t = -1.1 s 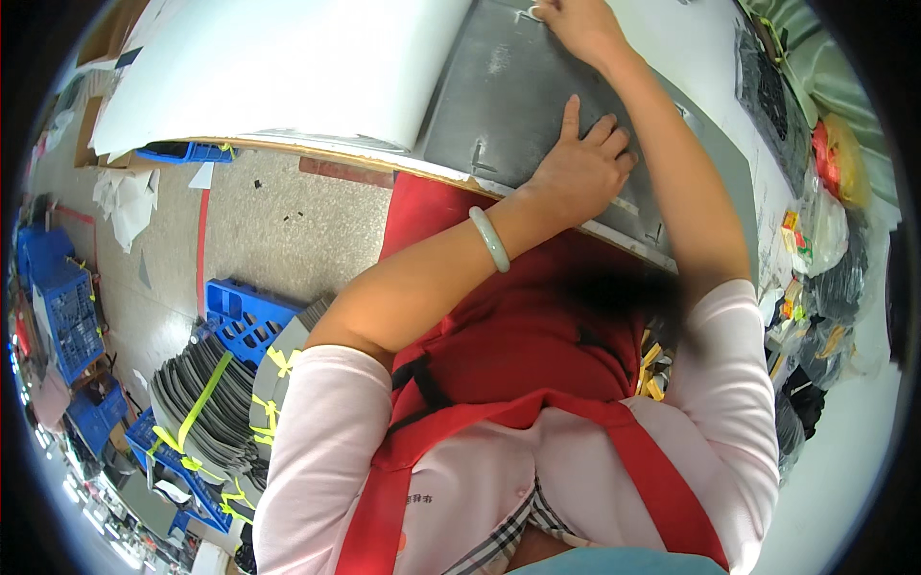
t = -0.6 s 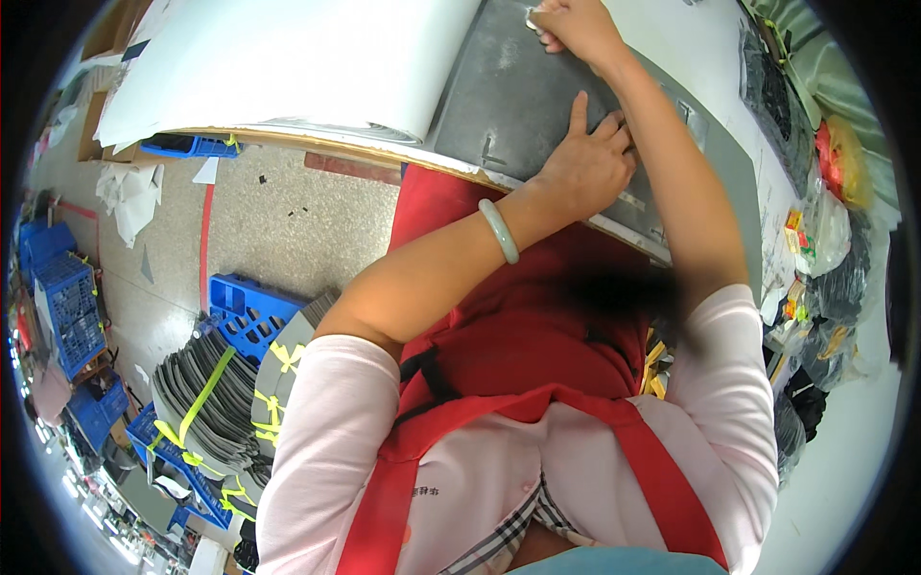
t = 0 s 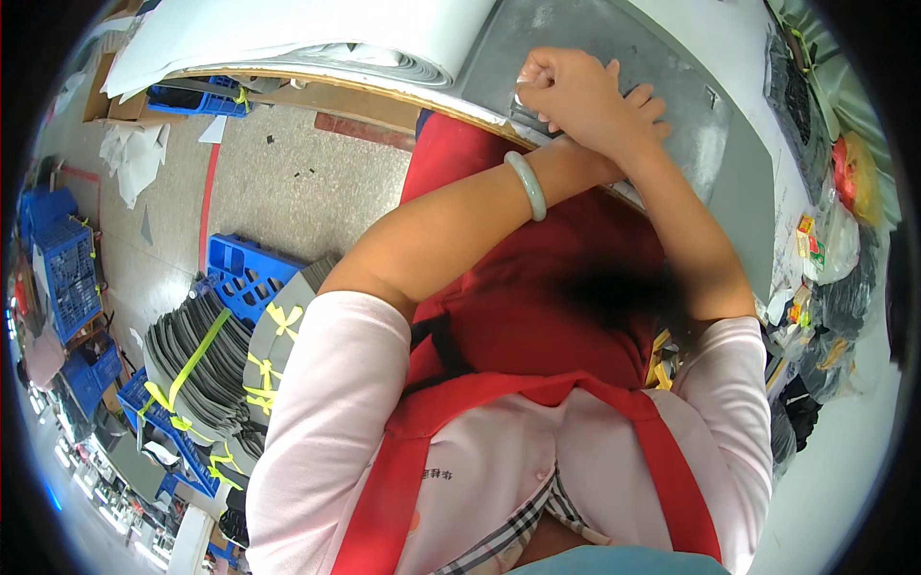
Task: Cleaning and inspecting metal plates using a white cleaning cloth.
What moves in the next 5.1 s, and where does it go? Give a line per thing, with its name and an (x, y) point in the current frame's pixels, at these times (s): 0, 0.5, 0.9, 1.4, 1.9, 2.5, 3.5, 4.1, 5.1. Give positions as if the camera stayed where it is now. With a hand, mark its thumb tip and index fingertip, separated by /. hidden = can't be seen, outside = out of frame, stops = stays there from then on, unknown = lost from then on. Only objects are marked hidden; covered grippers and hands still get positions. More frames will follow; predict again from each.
gray metal template plate with slots: (612, 79) (612, 79) (612, 79) (612, 79) (625, 92) (812, 134) (704, 123) (696, 131) (674, 128)
small white chalk piece: (520, 89) (513, 102) (590, 80) (723, 129) (714, 137) (840, 189) hidden hidden hidden
left hand: (649, 156)/(655, 130) (646, 150)/(656, 126) (650, 140)/(662, 120) (646, 134)/(653, 117) (648, 168)/(668, 157) (612, 172)/(621, 155) (604, 157)/(613, 152) (612, 170)/(610, 150) (616, 173)/(601, 153)
right hand: (514, 88)/(524, 89) (527, 104)/(527, 94) (610, 91)/(610, 85) (719, 128)/(719, 131) (712, 138)/(709, 135) (838, 193)/(834, 172) (808, 178)/(798, 149) (804, 176)/(792, 144) (786, 161)/(777, 141)

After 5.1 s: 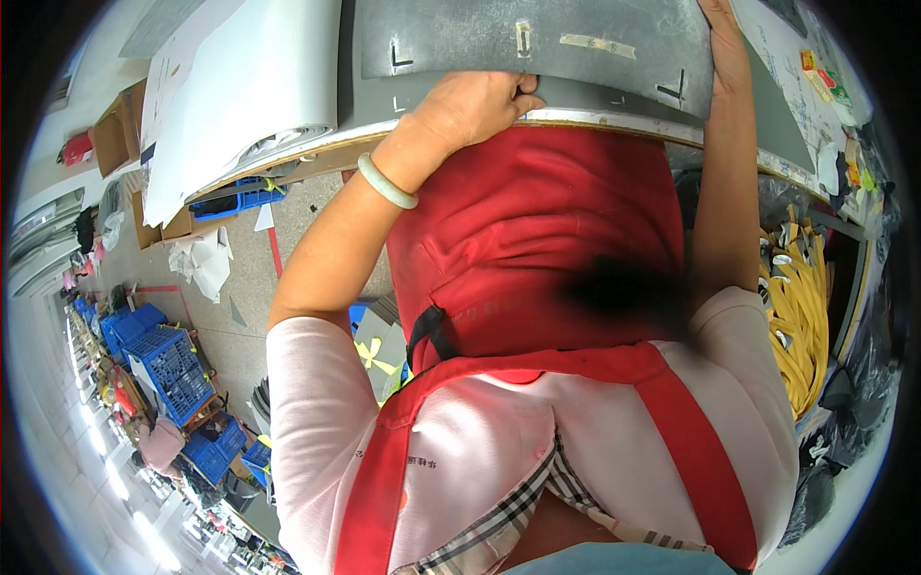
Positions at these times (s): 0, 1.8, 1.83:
gray metal template plate with slots: (535, 29) (563, 27) (566, 26)
left hand: (539, 104)/(521, 94) (520, 101)/(553, 78) (546, 101)/(579, 82)
right hand: outside (738, 16)/outside (741, 17)/outside

